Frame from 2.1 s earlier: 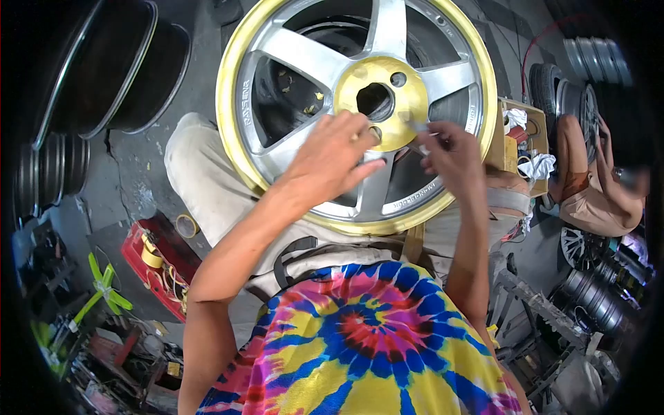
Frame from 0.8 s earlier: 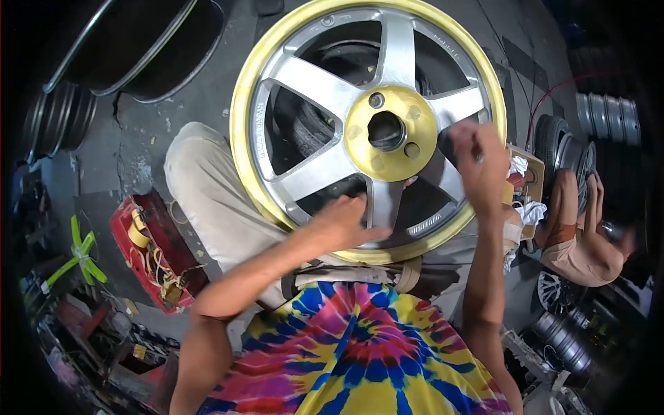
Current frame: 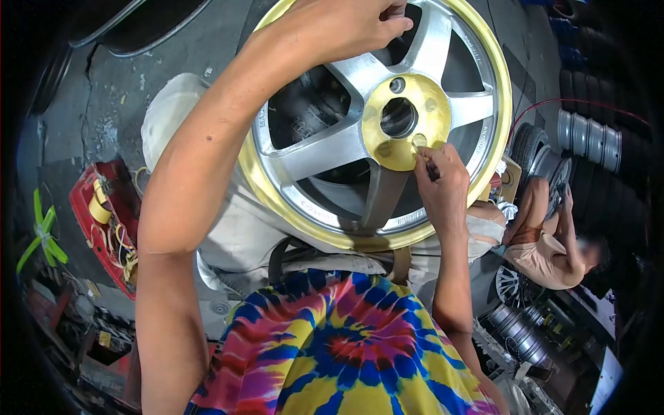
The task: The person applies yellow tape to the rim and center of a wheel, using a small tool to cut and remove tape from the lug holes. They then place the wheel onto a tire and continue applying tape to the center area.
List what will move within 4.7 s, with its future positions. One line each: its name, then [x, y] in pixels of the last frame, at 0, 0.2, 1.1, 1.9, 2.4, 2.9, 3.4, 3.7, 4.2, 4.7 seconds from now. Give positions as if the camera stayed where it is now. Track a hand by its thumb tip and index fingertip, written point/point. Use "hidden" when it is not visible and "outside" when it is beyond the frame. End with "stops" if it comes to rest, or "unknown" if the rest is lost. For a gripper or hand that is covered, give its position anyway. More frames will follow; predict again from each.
small metal cutter blade: [428, 163] [428, 164] [427, 161] [446, 151] [434, 156] [433, 155] [454, 147] [413, 133] [402, 107] [390, 108]
small yellow tape scrap: [419, 141] [419, 141] [419, 141] hidden hidden hidden [442, 96] [421, 43] [332, 87] [326, 49]
left hand: [402, 20]/[382, 18] [403, 23]/[383, 21] [414, 56]/[398, 46] [415, 141]/[411, 137] [419, 143]/[413, 138] [415, 144]/[411, 138] [436, 91]/[436, 85] [415, 41]/[419, 35] [323, 78]/[338, 73] [338, 60]/[323, 58]
right hand: [421, 160]/[424, 155] [422, 156]/[424, 152] [431, 168]/[429, 158] [440, 154]/[440, 141] [431, 157]/[433, 152] [426, 155]/[430, 149] [455, 156]/[455, 143] [420, 143]/[425, 139] [379, 116]/[389, 124] [369, 119]/[379, 131]

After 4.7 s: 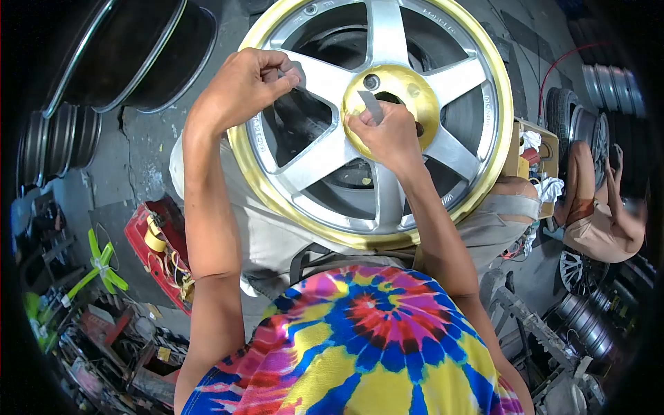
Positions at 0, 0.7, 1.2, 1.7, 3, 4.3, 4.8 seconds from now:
small metal cutter blade: [371, 105] [393, 104] [394, 97] [371, 112] [363, 115] hidden hidden
small yellow tape scrap: [282, 75] [270, 101] [273, 101] hidden hidden hidden hidden
left hand: [295, 80]/[286, 82] [280, 77]/[275, 81] [280, 81]/[275, 83] [291, 112]/[289, 110] [344, 157]/[344, 125] [351, 39]/[322, 41] [347, 52]/[316, 68]
right hand: [354, 121]/[370, 129] [367, 121]/[384, 126] [362, 113]/[377, 121] [378, 116]/[379, 108] [371, 122]/[369, 114] [507, 172]/[499, 174] [503, 164]/[493, 162]

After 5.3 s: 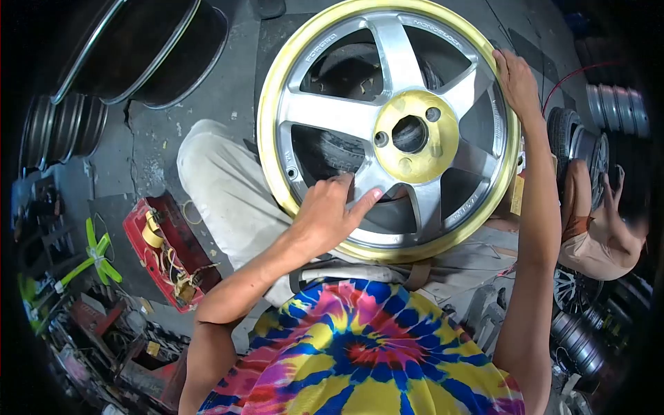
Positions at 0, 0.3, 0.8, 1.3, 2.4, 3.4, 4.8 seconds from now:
silver six-spoke wheel with yellow tape: [403, 133] [402, 135] [392, 135] [386, 134] [387, 137] stops
left hand: [378, 194]/[351, 194] [402, 124]/[378, 114] [395, 76]/[378, 73] [396, 84]/[383, 76] [386, 90]/[372, 85] [384, 90]/[373, 82] [399, 117]/[393, 108]
right hand: [496, 57]/[496, 55] [496, 119]/[496, 113] [412, 178]/[416, 174] [407, 163]/[408, 166] [403, 172]/[406, 167] [410, 181]/[409, 174] [412, 179]/[407, 170]

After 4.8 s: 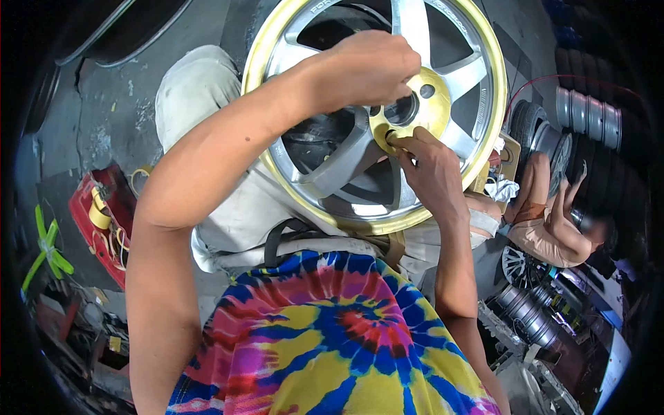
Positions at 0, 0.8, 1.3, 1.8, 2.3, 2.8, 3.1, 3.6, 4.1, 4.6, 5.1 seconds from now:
small metal cutter blade: [400, 146] [421, 138] [412, 138] [412, 140] [407, 141] [408, 144] [424, 141] [451, 136] [420, 104] [413, 86] [410, 78]
small yellow tape scrap: [392, 136] hidden hidden hidden hidden [396, 147] [402, 112] [411, 29] hidden hidden hidden
left hand: [407, 88]/[399, 77] [390, 136]/[395, 129] [388, 137]/[390, 130] [389, 136]/[392, 129] [387, 131]/[389, 126] [384, 123]/[389, 123] [395, 128]/[395, 127] [414, 30]/[408, 27] [379, 40]/[375, 36] [372, 39]/[374, 35] [360, 34]/[362, 28]
right hand: [403, 152]/[397, 143] [424, 146]/[420, 136] [423, 148]/[418, 144] [418, 150]/[412, 140] [413, 155]/[409, 147] [405, 156]/[403, 147] [397, 148]/[399, 143] [452, 143]/[452, 137] [422, 113]/[427, 108] [418, 89]/[421, 83] [413, 87]/[415, 77]

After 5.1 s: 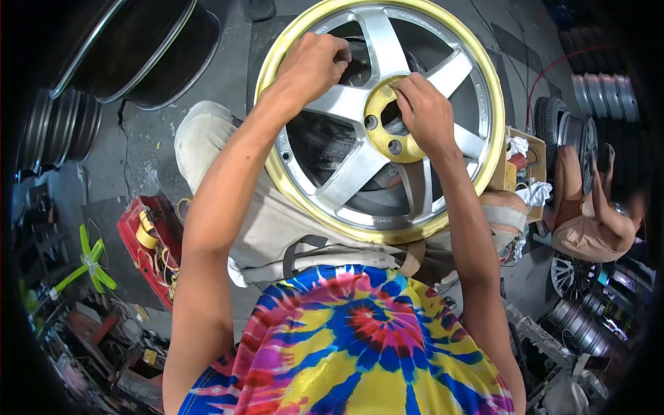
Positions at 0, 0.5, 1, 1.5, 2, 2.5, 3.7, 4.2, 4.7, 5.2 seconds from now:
silver six-spoke wheel with yellow tape: [391, 118] [392, 119] [391, 120] [390, 120] [391, 119] [391, 117] [392, 117] [385, 115] [387, 114] [377, 105]
small metal cutter blade: [394, 89] [394, 91] [397, 94] [396, 95] [401, 99] [515, 144] hidden hidden hidden outside
left hand: [340, 61]/[342, 56] [387, 91]/[365, 69] [392, 92]/[361, 85] [386, 97]/[360, 83] [386, 95]/[360, 82] [389, 87]/[359, 85] [399, 82]/[389, 61] [424, 77]/[410, 50] [361, 73]/[328, 91] [398, 162]/[376, 172]
right hand: [400, 96]/[398, 87] [397, 94]/[400, 87] [398, 97]/[399, 92] [396, 100]/[397, 98] [396, 102]/[400, 101] [510, 133]/[509, 132] [488, 154]/[488, 171] [487, 157]/[488, 177] [489, 150]/[488, 164] outside

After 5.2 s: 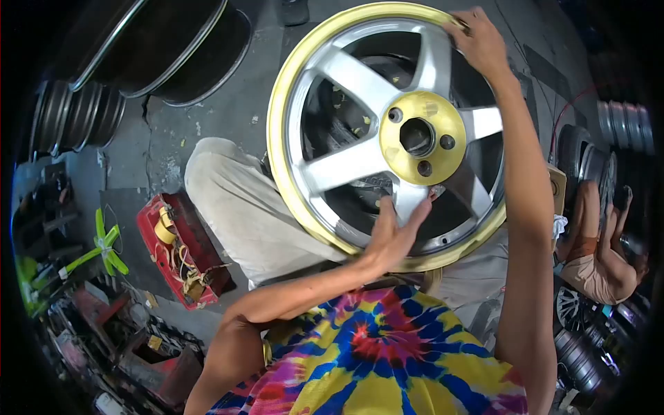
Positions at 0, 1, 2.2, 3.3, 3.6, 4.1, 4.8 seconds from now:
small metal cutter blade: [460, 23] [407, 159] [405, 169] hidden hidden hidden [410, 176]
left hand: [424, 202]/[401, 203] [402, 208]/[395, 176] [393, 206]/[391, 178] [405, 83]/[369, 85] [398, 83]/[356, 92] [391, 106]/[359, 113] [383, 117]/[356, 120]
right hand: [449, 22]/[451, 14] [420, 170]/[414, 158] [412, 177]/[413, 168] [519, 196]/[505, 199] [528, 171]/[523, 172] [503, 162]/[505, 154] [409, 179]/[413, 176]

